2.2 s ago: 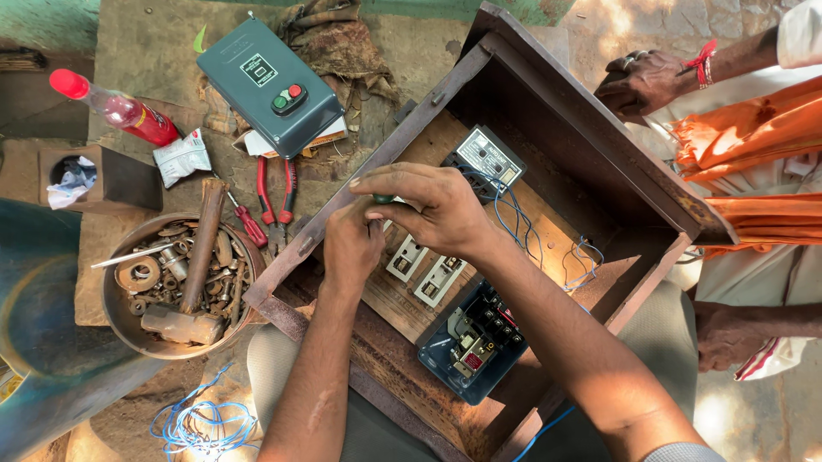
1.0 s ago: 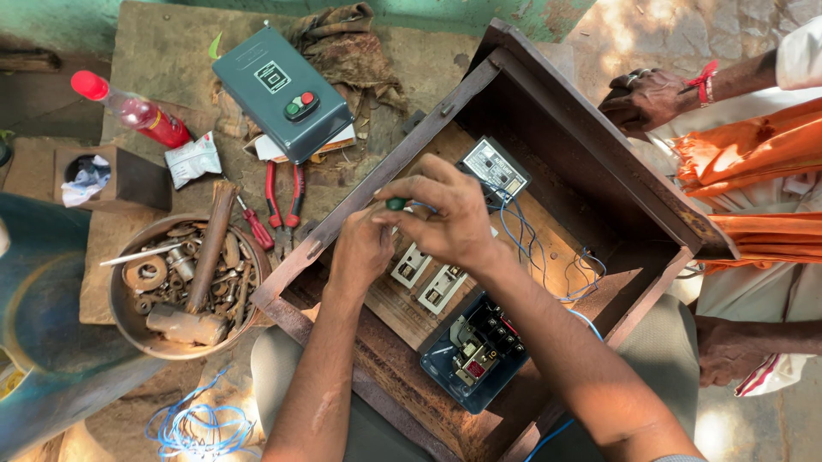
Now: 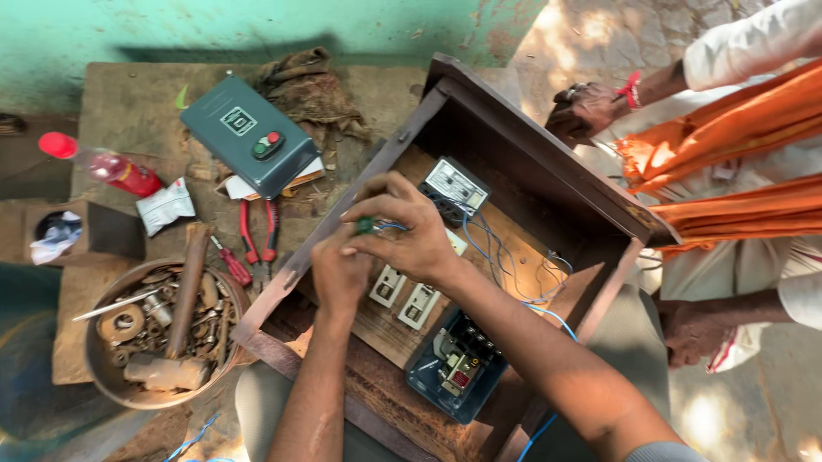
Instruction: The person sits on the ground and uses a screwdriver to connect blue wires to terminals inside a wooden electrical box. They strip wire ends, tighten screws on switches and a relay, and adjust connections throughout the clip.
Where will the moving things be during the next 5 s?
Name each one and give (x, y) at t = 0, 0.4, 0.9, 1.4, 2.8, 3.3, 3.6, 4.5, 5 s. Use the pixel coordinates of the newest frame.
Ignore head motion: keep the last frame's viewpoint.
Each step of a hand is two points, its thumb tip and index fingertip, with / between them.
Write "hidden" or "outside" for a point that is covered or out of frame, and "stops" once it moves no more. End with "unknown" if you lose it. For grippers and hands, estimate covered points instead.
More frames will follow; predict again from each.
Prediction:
green-handled screwdriver: (363, 228) (358, 228) (355, 238) (351, 226) (298, 209) (305, 207) (370, 209) (390, 235) (363, 261)
long blue wire: (552, 316) (552, 316) (552, 316) (552, 316) (552, 316) (552, 316) (455, 268) (447, 305) (430, 333)
left hand: (366, 238)/(364, 229) (363, 239)/(363, 226) (365, 234)/(359, 227) (361, 232)/(352, 228) (316, 219)/(314, 229) (320, 215)/(320, 235) (388, 221)/(383, 226) (410, 241)/(409, 243) (384, 266)/(387, 274)
right hand: (349, 244)/(350, 212) (348, 243)/(354, 213) (356, 253)/(340, 228) (351, 237)/(361, 213) (392, 227)/(384, 217) (406, 198)/(411, 195) (416, 209)/(418, 199) (422, 217)/(423, 224) (459, 141)/(452, 152)

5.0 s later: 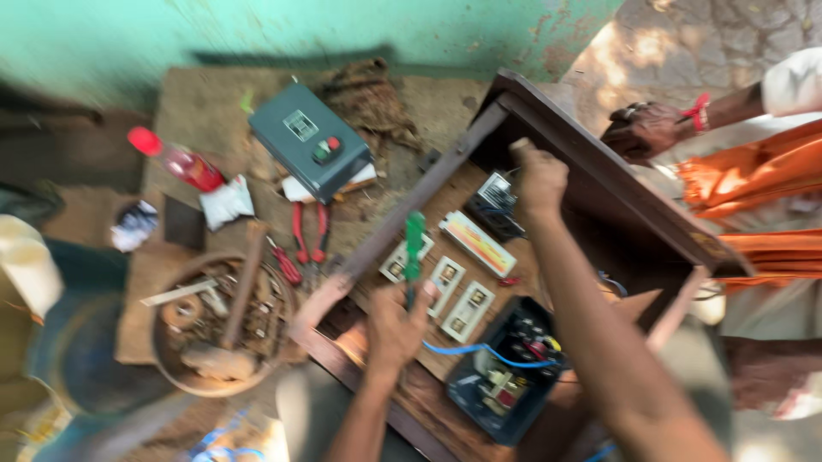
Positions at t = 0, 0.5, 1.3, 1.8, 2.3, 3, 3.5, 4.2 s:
green-handled screwdriver: (412, 269) (392, 257) (474, 434) outside outside outside (370, 419) (202, 300)
long blue wire: (480, 348) (489, 306) outside (611, 399) (568, 434) (508, 363) (492, 452) (507, 407)
left hand: (434, 276)/(434, 284) (415, 266)/(420, 267) (495, 461)/outside outside outside outside (386, 436)/(391, 430) (316, 344)/(325, 329)
right hand: (511, 156)/(503, 166) (486, 226)/(492, 210) outside/(517, 450) outside outside outside outside (529, 357)/(526, 348)

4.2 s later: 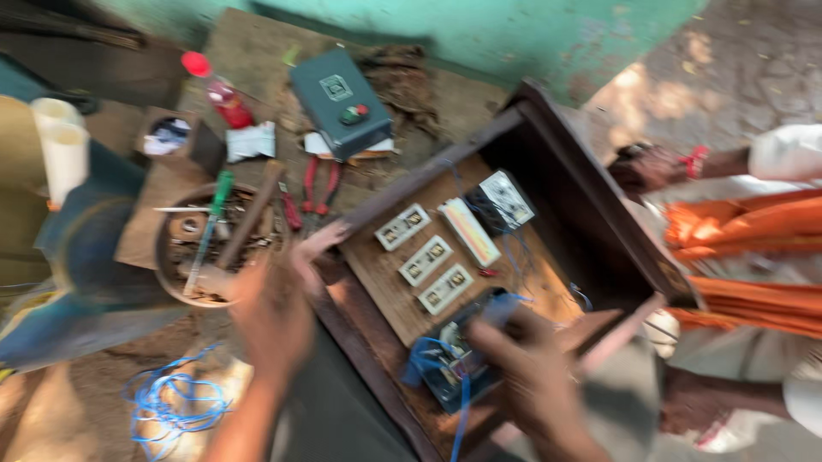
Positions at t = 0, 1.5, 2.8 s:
long blue wire: (460, 379) (378, 300) (428, 312)
left hand: (304, 282)/(314, 272) (411, 229)/(406, 236) (431, 240)/(422, 241)
right hand: (489, 336)/(489, 331) (472, 220)/(470, 211) (484, 203)/(473, 194)

